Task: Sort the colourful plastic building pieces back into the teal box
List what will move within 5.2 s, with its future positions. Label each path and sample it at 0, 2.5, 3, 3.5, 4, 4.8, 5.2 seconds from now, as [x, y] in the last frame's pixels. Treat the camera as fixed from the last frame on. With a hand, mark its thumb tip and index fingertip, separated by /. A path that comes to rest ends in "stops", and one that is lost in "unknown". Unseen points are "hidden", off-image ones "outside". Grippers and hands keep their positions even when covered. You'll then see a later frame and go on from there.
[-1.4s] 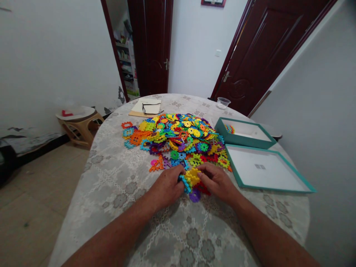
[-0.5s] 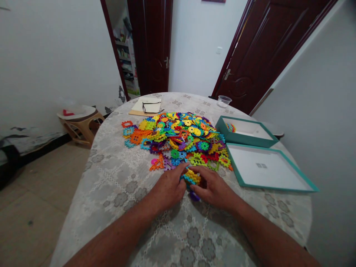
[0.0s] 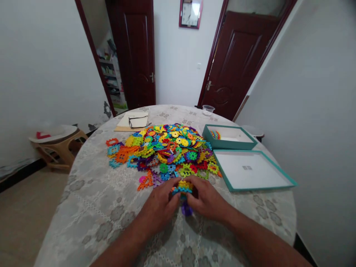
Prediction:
stack of yellow and blue pieces: [183, 188] hidden hidden [221, 136] stops

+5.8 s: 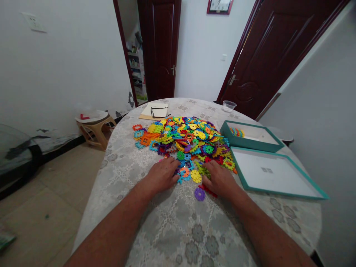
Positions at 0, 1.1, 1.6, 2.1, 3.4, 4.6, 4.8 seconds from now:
lime green triangular pieces: [201, 167] [203, 165] [205, 167] [216, 172] [200, 178] [202, 176] [202, 174]
orange, purple and blue triangular pieces: hidden [175, 179] [170, 175] [173, 177] [179, 195] [183, 191] [184, 184]
left hand: [177, 176]/[180, 168] [169, 177]/[170, 174] [161, 165]/[166, 160] [170, 183]/[168, 172] [182, 201]/[181, 189] [183, 197]/[184, 191] [184, 188]/[186, 183]
right hand: [204, 175]/[204, 170] [203, 170]/[205, 167] [203, 171]/[207, 170] [211, 163]/[214, 165] [199, 181]/[196, 176] [198, 178]/[199, 178] [198, 176]/[196, 173]

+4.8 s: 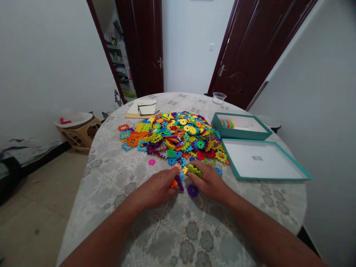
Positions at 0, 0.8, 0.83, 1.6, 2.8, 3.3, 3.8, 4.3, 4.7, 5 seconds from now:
lime green triangular pieces: [194, 171] [187, 168] [187, 168] [191, 168] [232, 124] stops
orange, purple and blue triangular pieces: [177, 182] [178, 169] [178, 169] [182, 171] [230, 124] stops
blue and purple round pieces: [218, 172] [218, 172] [218, 172] [218, 172] [218, 172] [218, 172] [215, 172] [213, 172] [212, 177] [209, 179]
left hand: [176, 188]/[177, 182] [182, 175]/[180, 164] [182, 176]/[180, 163] [190, 181]/[182, 153] [175, 167]/[178, 164] [175, 176]/[174, 170] [176, 177]/[176, 168] [178, 177]/[181, 170] [181, 175]/[188, 169] [184, 176]/[187, 168]
right hand: [189, 173]/[187, 171] [181, 174]/[179, 159] [181, 176]/[179, 160] [184, 176]/[181, 162] [221, 101]/[223, 99] [210, 173]/[203, 165] [217, 176]/[212, 167] [209, 177]/[209, 171] [208, 182]/[203, 175] [204, 185]/[198, 176]

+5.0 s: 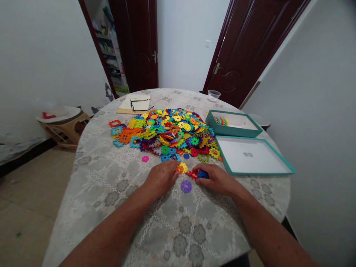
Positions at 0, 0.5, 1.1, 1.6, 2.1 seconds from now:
blue and purple round pieces: [202, 175] [231, 153] [228, 164] stops
red triangular piece: [192, 174] [192, 174] [194, 175] [199, 164] [218, 99]
left hand: [177, 173]/[181, 165] [178, 174]/[181, 163] [180, 170]/[180, 169] [180, 172]/[182, 168] [176, 170]/[177, 173]
right hand: [197, 181]/[191, 173] [229, 153]/[227, 149] [193, 181]/[192, 175] [200, 170]/[198, 165] [217, 102]/[219, 100]

